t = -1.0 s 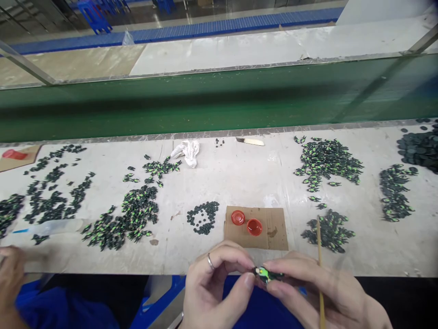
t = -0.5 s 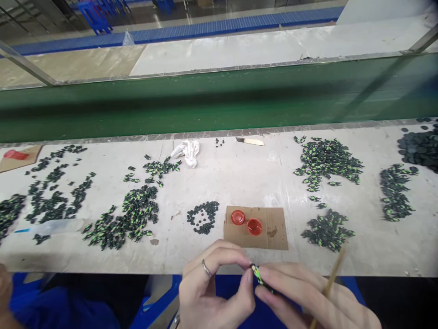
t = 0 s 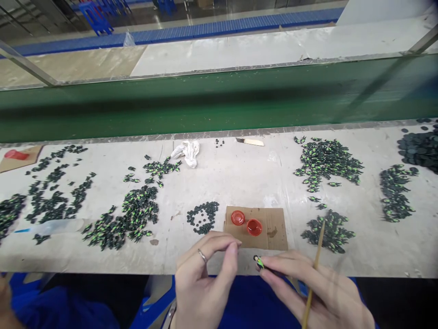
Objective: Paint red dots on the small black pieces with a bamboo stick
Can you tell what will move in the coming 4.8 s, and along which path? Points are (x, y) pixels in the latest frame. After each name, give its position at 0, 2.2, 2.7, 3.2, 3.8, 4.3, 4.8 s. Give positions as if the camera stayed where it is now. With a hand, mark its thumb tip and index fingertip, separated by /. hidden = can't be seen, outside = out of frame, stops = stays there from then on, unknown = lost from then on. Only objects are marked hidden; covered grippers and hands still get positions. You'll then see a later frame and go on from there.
thin bamboo stick: (314, 272) hidden hidden (305, 269) (340, 257) (316, 231) (302, 215)
black and green toy beetle: (260, 262) (234, 268) (237, 261) (257, 273) (305, 228) (290, 211) (281, 200)
small black piece: (255, 258) (237, 269) (238, 262) (248, 259) hidden hidden hidden
left hand: (231, 242)/(241, 247) (242, 270)/(246, 266) (236, 266)/(244, 259) (246, 261)/(254, 262) (227, 146)/(223, 140) (221, 142)/(217, 139) (184, 231)/(195, 235)

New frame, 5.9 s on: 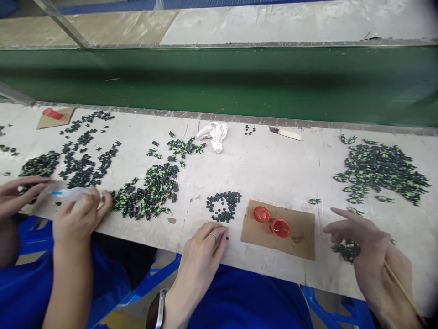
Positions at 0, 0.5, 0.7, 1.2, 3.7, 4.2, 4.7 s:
thin bamboo stick: (397, 281) (375, 264) (400, 269) (328, 250) (375, 310) hidden hidden
small black piece: hidden hidden hidden hidden (282, 267) (280, 266) (256, 254)
left hand: (221, 234)/(229, 232) (224, 238)/(229, 242) (221, 239)/(230, 247) (223, 237)/(231, 246) (284, 268)/(246, 273) (281, 267)/(242, 272) (262, 253)/(229, 254)
right hand: (372, 226)/(332, 214) (340, 229)/(334, 229) (341, 241)/(319, 244) (296, 233)/(296, 246) (405, 316)/(351, 300) unknown

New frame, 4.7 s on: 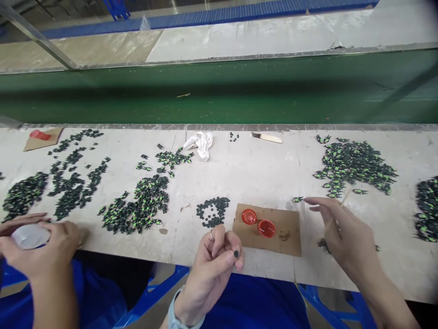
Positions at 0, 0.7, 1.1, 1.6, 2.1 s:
thin bamboo stick: hidden (335, 208) (315, 273) (319, 277) hidden
black and green toy beetle: (297, 199) (301, 206) (272, 270) (270, 278) (281, 276)
small black piece: (236, 254) (240, 275) (259, 268) (265, 278) (276, 276)
left hand: (238, 253)/(213, 257) (239, 276)/(214, 269) (260, 269)/(227, 275) (267, 275)/(233, 280) (284, 274)/(241, 268)

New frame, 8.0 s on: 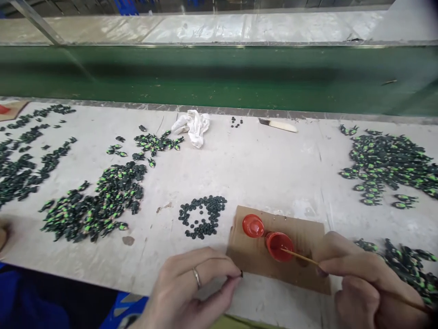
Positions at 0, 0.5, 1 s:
thin bamboo stick: (342, 274) (328, 271) (343, 267)
right hand: (342, 273)/(325, 281) (335, 266)/(315, 273) (351, 255)/(327, 274)

